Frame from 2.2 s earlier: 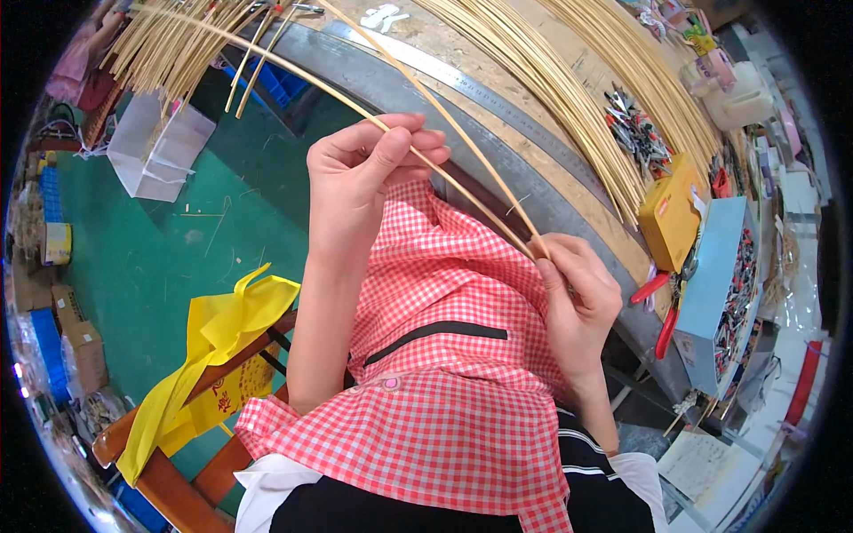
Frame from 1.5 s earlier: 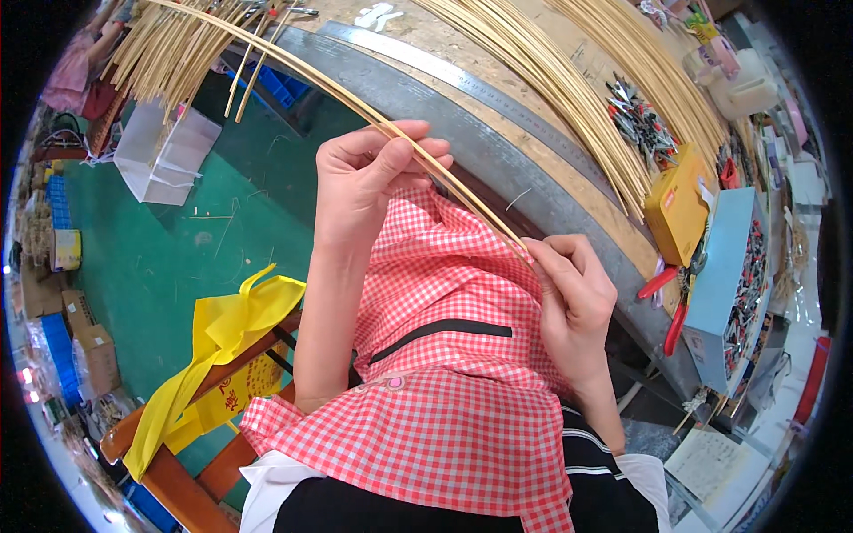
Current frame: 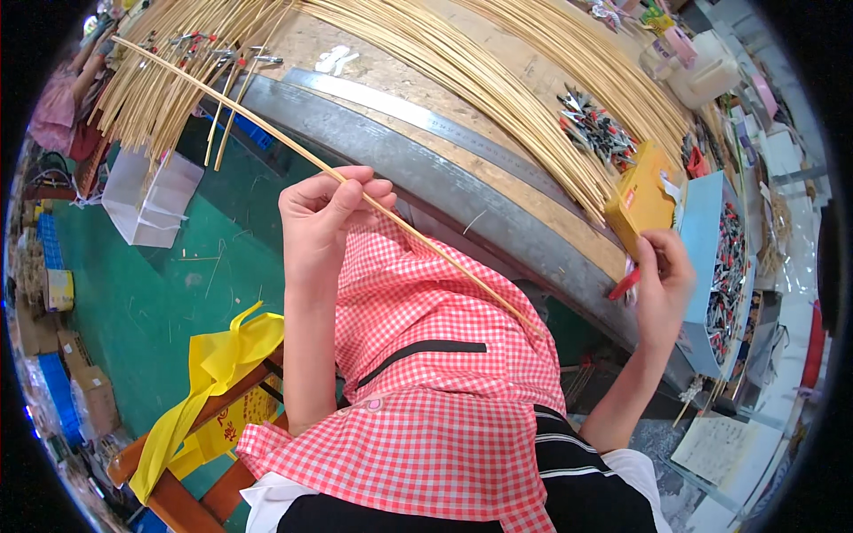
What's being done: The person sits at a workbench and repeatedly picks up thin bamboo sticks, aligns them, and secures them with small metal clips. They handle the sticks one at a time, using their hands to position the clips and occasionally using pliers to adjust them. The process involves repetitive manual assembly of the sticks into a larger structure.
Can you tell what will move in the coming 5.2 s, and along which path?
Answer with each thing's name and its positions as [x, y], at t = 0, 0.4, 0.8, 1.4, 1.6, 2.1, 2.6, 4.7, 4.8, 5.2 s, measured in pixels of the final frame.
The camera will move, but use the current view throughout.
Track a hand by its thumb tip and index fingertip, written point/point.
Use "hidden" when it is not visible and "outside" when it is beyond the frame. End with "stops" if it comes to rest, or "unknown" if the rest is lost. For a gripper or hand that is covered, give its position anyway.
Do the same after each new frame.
bundle of thin bamboo sticks: [327, 169] [328, 166] [318, 158] [316, 154] [312, 155] [297, 160] [295, 161] [627, 122] [622, 120] [510, 101]
left hand: [354, 180]/[368, 170] [362, 182]/[375, 172] [352, 178]/[365, 171] [350, 176]/[365, 173] [347, 175]/[361, 169] [333, 185]/[343, 176] [347, 188]/[352, 185] [504, 177]/[512, 161] [496, 180]/[502, 164] [414, 187]/[425, 188]
right hand: [643, 241]/[643, 241] [567, 282]/[565, 282] [526, 289]/[522, 287] [516, 294]/[511, 295] [516, 289]/[510, 286] [503, 290]/[499, 276] [493, 296]/[494, 281] [558, 140]/[557, 152] [548, 143]/[547, 155] [592, 143]/[592, 132]

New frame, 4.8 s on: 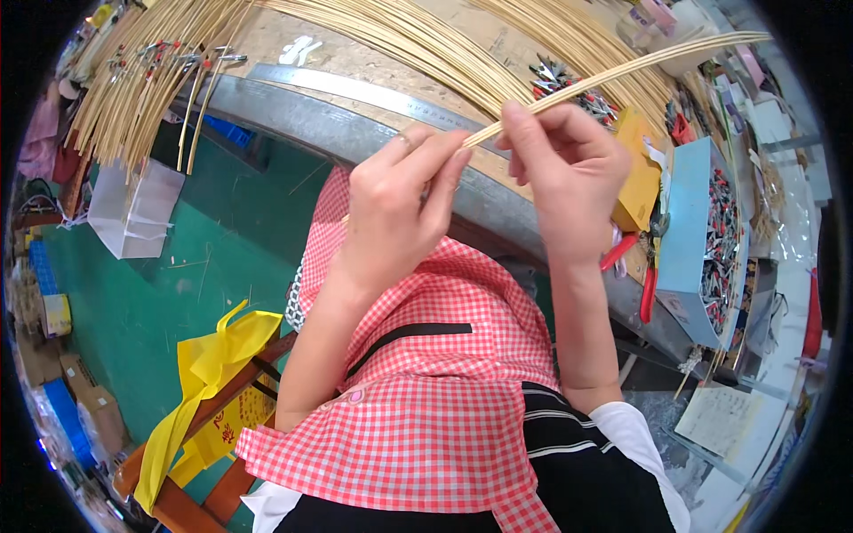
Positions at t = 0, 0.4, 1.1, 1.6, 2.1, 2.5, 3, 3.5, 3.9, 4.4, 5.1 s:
bundle of thin bamboo sticks: [593, 81] [474, 73] [509, 77] [533, 80] [551, 88] [578, 115] [587, 131] [609, 162] [605, 188] [531, 225] [533, 212]
small metal clip: hidden hidden hidden [522, 181] [523, 208] [521, 183] [499, 189] [487, 205] hidden hidden hidden
left hand: [462, 154]/[468, 138] [381, 170]/[393, 170] [408, 185]/[421, 193] [416, 191]/[428, 195] [424, 195]/[433, 198] [439, 206]/[447, 209] [448, 214]/[457, 214] [441, 227]/[449, 230] [439, 233]/[447, 187] [438, 235]/[442, 217] [429, 238]/[435, 216]
right hand: [513, 111]/[514, 124] [568, 112]/[568, 101] [590, 106]/[595, 102] [510, 179]/[508, 168] [519, 213]/[520, 194] [524, 190]/[516, 165] [507, 199]/[498, 177] [580, 174]/[575, 143] [463, 229]/[453, 219] [506, 227]/[508, 191] [552, 209]/[546, 194]

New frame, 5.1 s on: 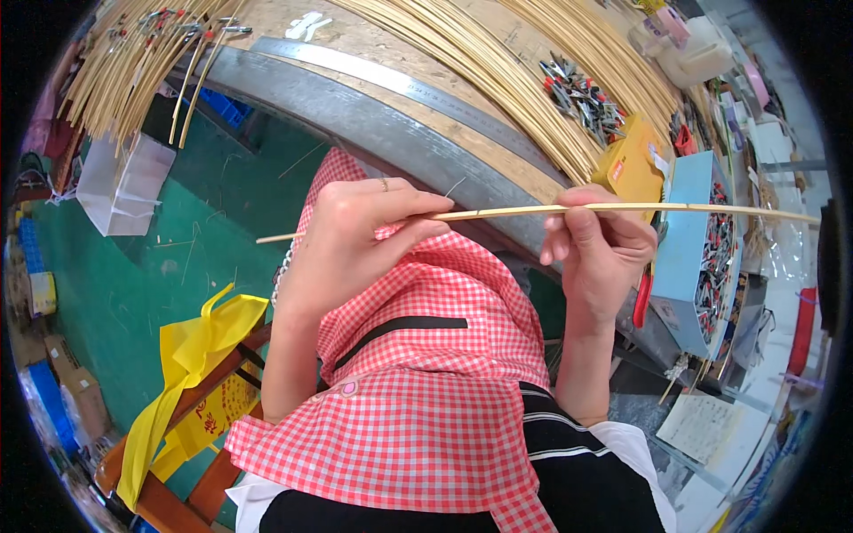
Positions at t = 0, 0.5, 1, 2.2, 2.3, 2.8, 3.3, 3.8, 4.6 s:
bundle of thin bamboo sticks: [546, 209] [537, 218] [570, 224] [495, 164] [494, 166] [495, 172] [493, 174] [495, 174] [500, 171]
small metal clip: hidden hidden hidden hidden hidden [511, 189] [509, 189] [507, 192] [465, 201]
left hand: [434, 228]/[442, 205] [457, 241]/[472, 225] [456, 237]/[463, 245] [426, 194]/[436, 200] [427, 196]/[437, 201] [431, 197]/[438, 201] [431, 197]/[439, 200] [432, 198]/[439, 201] [432, 196]/[434, 193]
right hand: [567, 207]/[562, 192] [519, 223]/[514, 211] [514, 232]/[512, 219] [528, 154]/[521, 141] [518, 169]/[512, 156] [498, 183]/[494, 169] [494, 181]/[490, 169] [491, 183]/[487, 168] [471, 210]/[462, 190]

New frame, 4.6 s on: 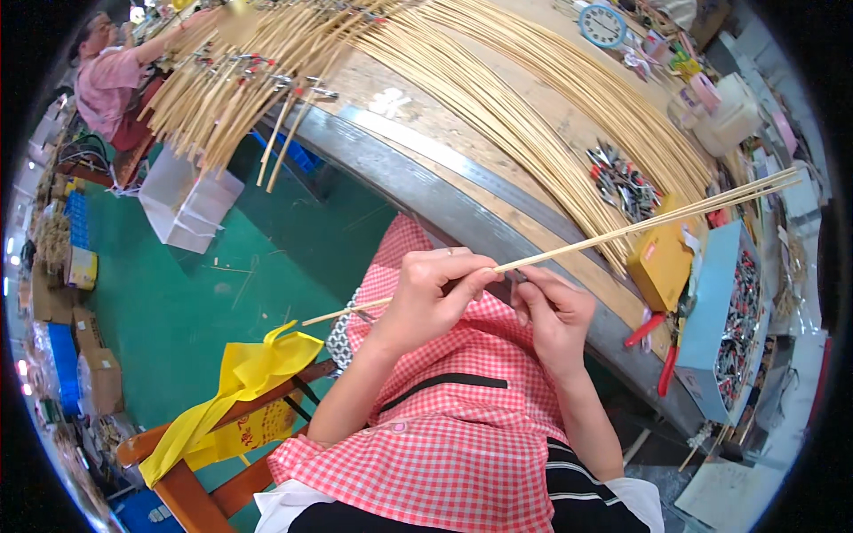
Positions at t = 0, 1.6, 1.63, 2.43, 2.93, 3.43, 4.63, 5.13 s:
bundle of thin bamboo sticks: [546, 256] [585, 281] [583, 282] [546, 311] [529, 338] [504, 283] [495, 273] [497, 278]
small metal clip: [363, 316] hidden hidden [354, 308] [370, 324] [328, 316] [325, 321] [311, 318]
small metal clip: [516, 278] [486, 316] [478, 319] hidden hidden hidden hidden [377, 307]
small metal clip: hidden hidden hidden hidden hidden hidden [560, 268] [516, 290]
left hand: [490, 273]/[491, 270] [486, 286]/[498, 262] [489, 286]/[502, 256] [496, 320]/[503, 306] [509, 339]/[515, 331] [482, 284]/[484, 282] [480, 274]/[483, 273] [488, 277]/[492, 273]
right hand: [520, 287]/[514, 269] [547, 290]/[541, 278] [538, 292]/[531, 280] [597, 319]/[606, 295] [547, 347]/[551, 336] [635, 181]/[633, 167] [564, 277]/[565, 261] [520, 304]/[511, 288]

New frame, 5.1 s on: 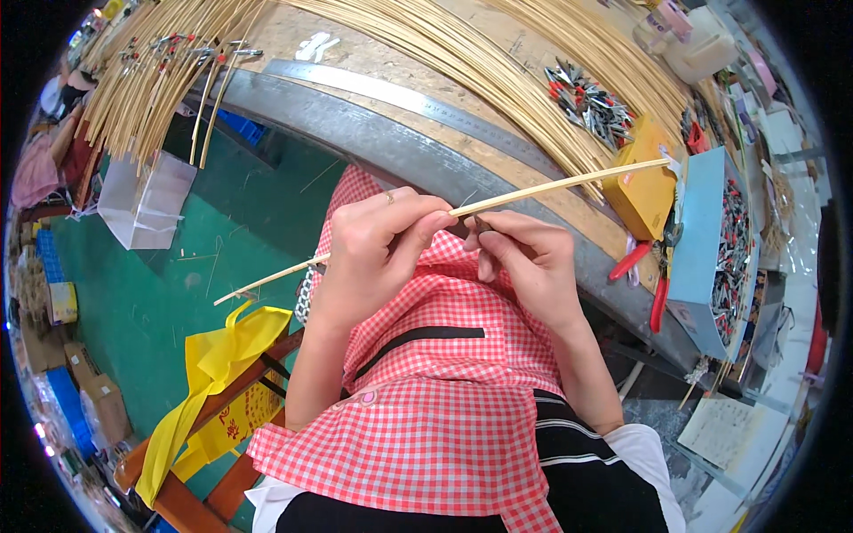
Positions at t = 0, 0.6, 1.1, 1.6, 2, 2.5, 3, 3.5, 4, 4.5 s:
bundle of thin bamboo sticks: [450, 215] [456, 219] [456, 220] [460, 222] [469, 242] [515, 231] [540, 201] [181, 14] [167, 19] [139, 28]
small metal clip: [248, 294] [250, 293] [241, 292] [238, 290] [245, 281] [298, 269] [337, 220] hidden hidden hidden
small metal clip: [317, 268] [322, 266] [321, 268] [321, 267] [325, 266] [498, 257] [640, 249] hidden hidden hidden
small metal clip: [477, 227] [460, 251] [487, 234] [489, 231] [498, 256] [699, 244] [767, 273] hidden hidden hidden
left hand: [440, 215]/[443, 210] [448, 221]/[448, 216] [447, 223]/[447, 215] [451, 227]/[452, 219] [458, 241]/[462, 237] [278, 170]/[298, 164] [280, 211]/[271, 194] [136, 116]/[137, 109] [134, 86]/[131, 73] [301, 139]/[302, 117]
right hand: [484, 242]/[471, 225] [460, 268]/[452, 239] [483, 247]/[479, 223] [484, 245]/[481, 226] [527, 242]/[525, 214] [730, 219]/[717, 208] [762, 258]/[758, 240] [738, 228]/[732, 209] [713, 208]/[705, 190] [662, 177]/[647, 167]

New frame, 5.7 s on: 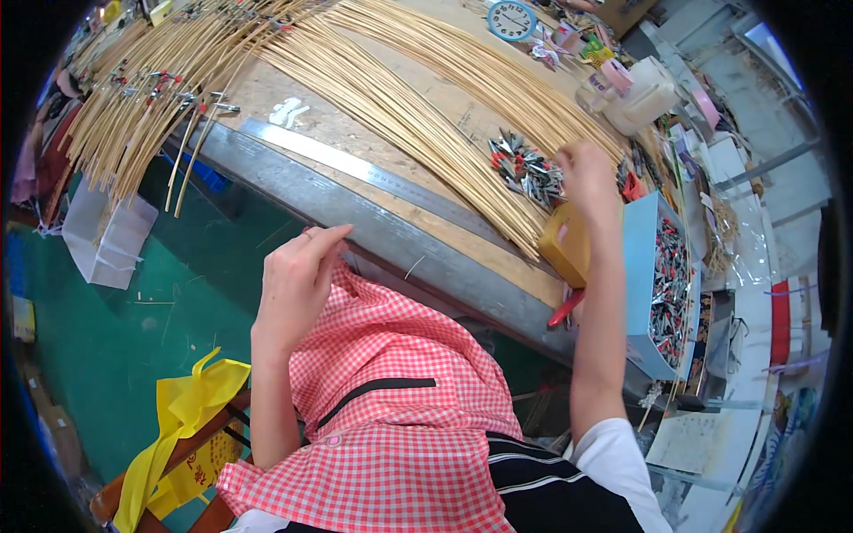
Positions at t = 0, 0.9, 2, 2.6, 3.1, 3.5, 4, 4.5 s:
few thin bamboo sticks: hidden [588, 113] [276, 200] [278, 196] [290, 206] [221, 239] [215, 250] [228, 227]
left hand: [335, 250]/[346, 228] [350, 253]/[358, 235] [313, 231]/[319, 227] [315, 230]/[321, 224] [328, 236]/[334, 230] [219, 215]/[229, 201] [219, 222]/[222, 214] [213, 228]/[218, 222]
right hand: [561, 157]/[563, 154] [605, 167]/[600, 170] [419, 313]/[414, 313] [433, 301]/[427, 291] [426, 304]/[427, 293] [416, 326]/[418, 320] [415, 326]/[418, 322] [424, 314]/[426, 314]

